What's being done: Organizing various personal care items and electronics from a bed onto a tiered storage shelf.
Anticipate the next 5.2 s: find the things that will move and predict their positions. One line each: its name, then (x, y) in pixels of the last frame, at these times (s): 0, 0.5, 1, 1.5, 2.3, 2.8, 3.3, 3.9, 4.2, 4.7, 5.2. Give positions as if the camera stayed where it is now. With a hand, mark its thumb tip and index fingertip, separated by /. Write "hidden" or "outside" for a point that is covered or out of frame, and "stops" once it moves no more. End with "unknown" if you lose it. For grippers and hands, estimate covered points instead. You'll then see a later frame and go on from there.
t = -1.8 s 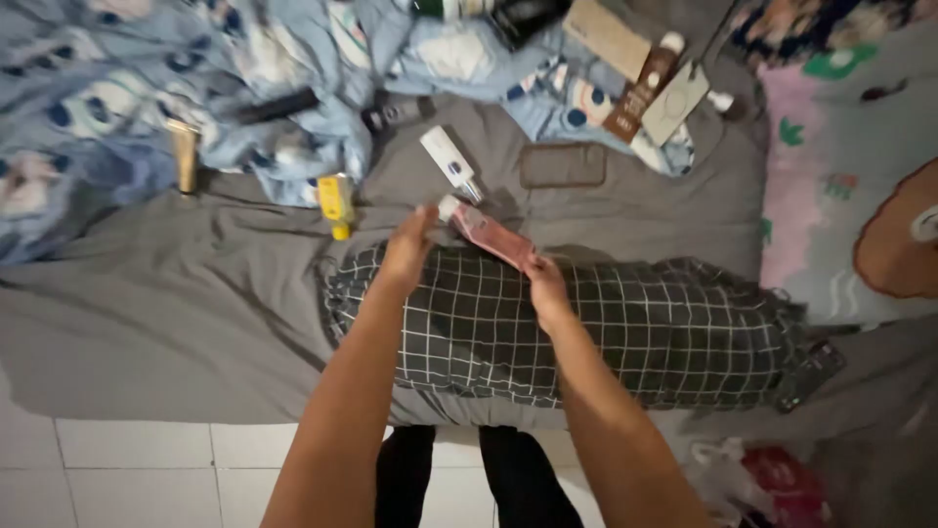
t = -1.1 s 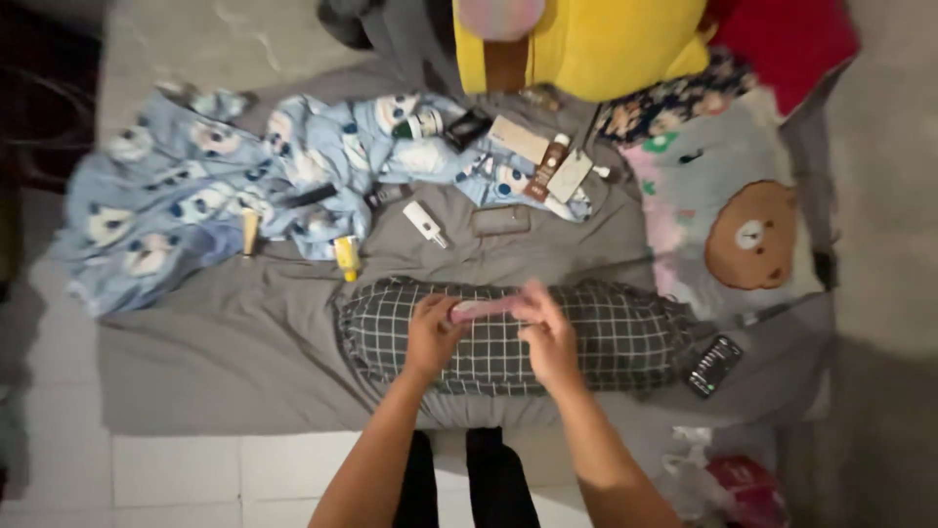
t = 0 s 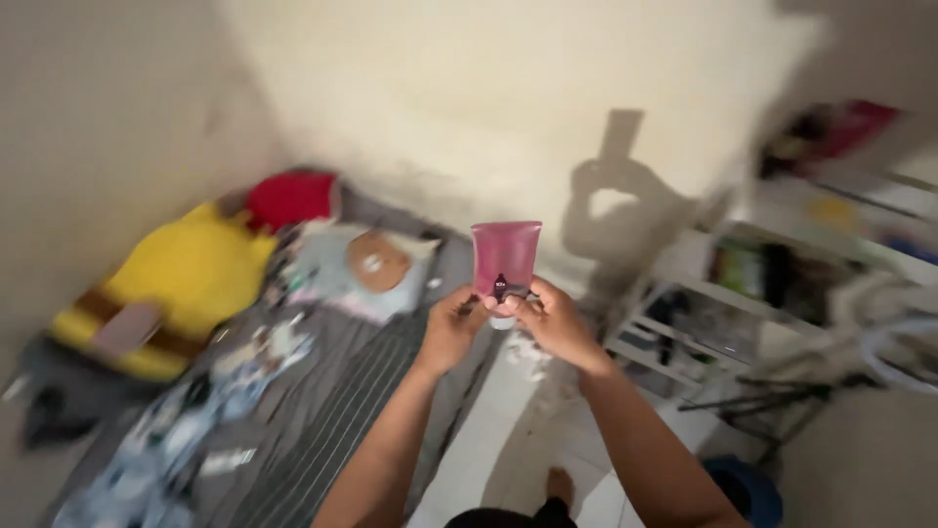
pink squeeze tube: (504, 265) (698, 184) (783, 177) (770, 179) (761, 160) stops
left hand: (491, 304)/(495, 295) (698, 203)/(705, 196) (841, 131)/(850, 116) (812, 133)/(826, 116) (546, 195)/(557, 184) (262, 358)/(282, 321) outside outside outside outside (19, 503)/(38, 477)
right hand: (509, 298)/(504, 285) (720, 217)/(720, 201) (803, 197)/(813, 181) (786, 195)/(808, 178) (692, 199)/(672, 187) (451, 228)/(427, 231) (239, 311)/(220, 328) (196, 302)/(185, 318) (180, 294)/(167, 312) (155, 300)/(144, 316) (133, 338)/(133, 346)

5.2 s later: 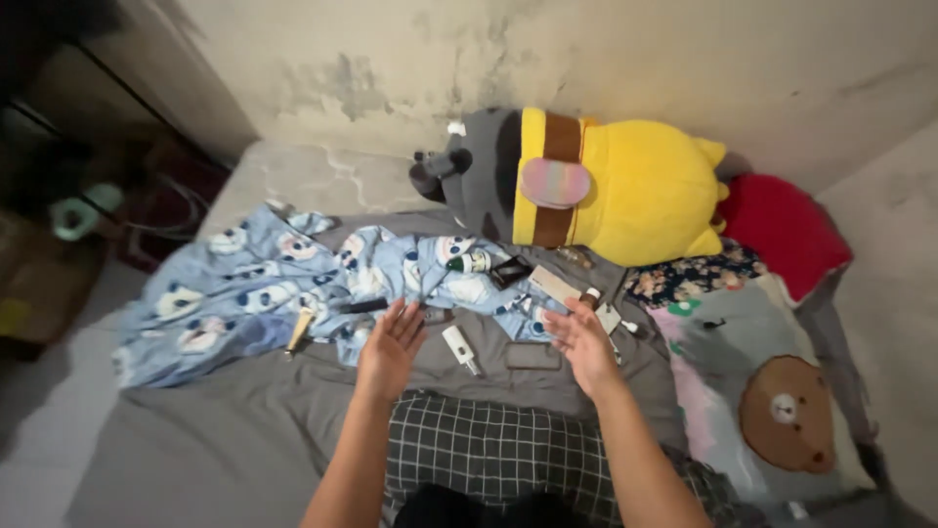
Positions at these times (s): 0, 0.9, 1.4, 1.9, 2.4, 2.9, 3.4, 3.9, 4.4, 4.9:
white bottle with green cap: (469, 263) (464, 264) (485, 293) (585, 402) outside hidden hidden hidden hidden hidden
left hand: (379, 316)/(403, 301) (426, 258)/(435, 259) (458, 286)/(461, 276) (575, 432)/(587, 368) outside unknown
right hand: (586, 313)/(567, 303) (474, 270)/(490, 255) (485, 310)/(500, 278) (589, 452)/(616, 385) outside unknown

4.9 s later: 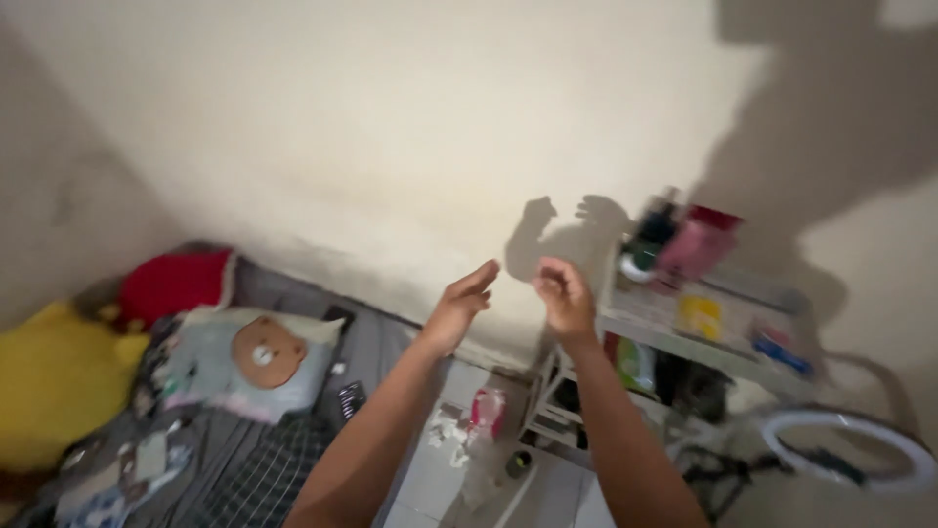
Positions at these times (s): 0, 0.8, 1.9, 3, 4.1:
left hand: (482, 304)/(492, 263) outside outside outside outside
right hand: (541, 278)/(542, 263) (145, 425)/(133, 418) outside outside outside

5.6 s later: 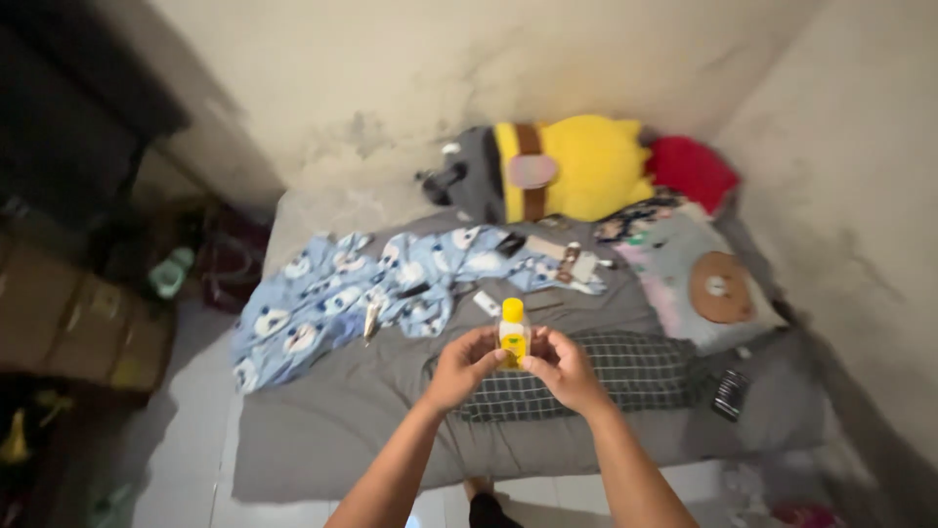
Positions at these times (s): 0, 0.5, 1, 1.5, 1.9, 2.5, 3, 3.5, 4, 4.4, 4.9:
small bottle with yellow cap: (513, 334) (693, 422) outside outside outside outside outside outside hidden hidden outside
left hand: (502, 356)/(508, 335) (668, 445)/(683, 419) outside outside outside outside outside unknown
right hand: (527, 360)/(525, 340) (701, 467)/(705, 431) outside outside outside outside outside outside outside outside outside

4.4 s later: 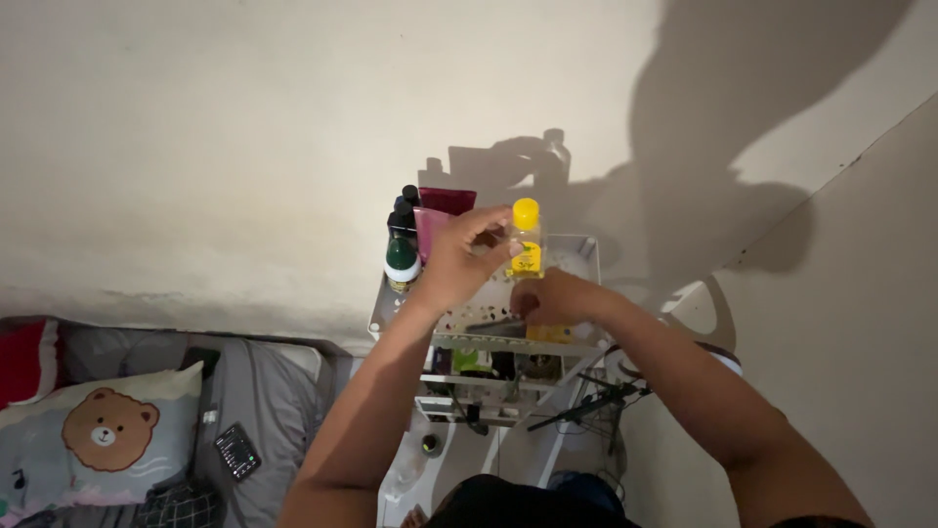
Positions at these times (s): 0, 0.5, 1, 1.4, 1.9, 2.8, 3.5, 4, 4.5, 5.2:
small bottle with yellow cap: (526, 241) (525, 252) (488, 253) (486, 257) (444, 252) hidden hidden hidden hidden hidden
thin dark comb: (501, 326) (538, 339) (538, 339) (538, 339) (538, 339) hidden hidden hidden hidden hidden
left hand: (518, 246)/(515, 212) (518, 276)/(525, 241) (503, 320)/(489, 266) (495, 317)/(488, 269) (404, 323)/(415, 279) outside unknown
right hand: (530, 322)/(518, 312) (522, 278)/(525, 251) (495, 267)/(497, 244) (494, 264)/(498, 244) (458, 222)/(451, 199) outside outside outside outside outside

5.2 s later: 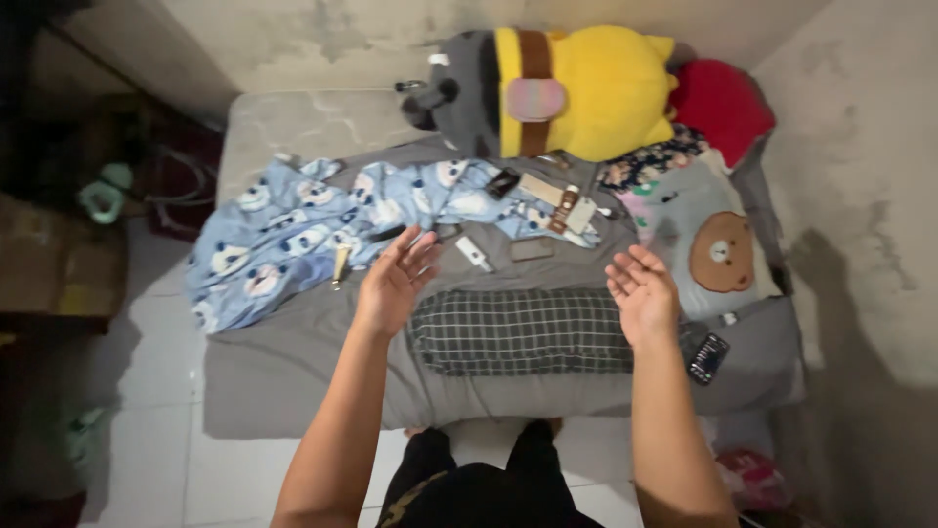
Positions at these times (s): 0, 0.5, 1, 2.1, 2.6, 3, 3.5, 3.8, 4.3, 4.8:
brown squeeze tube: (563, 210) (563, 210) (563, 210) (560, 217) (560, 228) (563, 227) (611, 218) (660, 235) (789, 401) outside
left hand: (392, 250)/(415, 229) (506, 216)/(523, 203) (525, 204)/(534, 201) (552, 230)/(556, 232) (544, 238)/(544, 242) (555, 240)/(552, 252) (588, 242)/(594, 223) (626, 258)/(629, 253) (728, 397)/(744, 389) outside
right hand: (642, 273)/(637, 251) (684, 274)/(677, 256) (647, 246)/(644, 240) (550, 240)/(548, 240) (552, 244)/(550, 241) (556, 248)/(560, 254) (637, 217)/(636, 216) (646, 267)/(648, 258) (730, 411)/(758, 394) outside

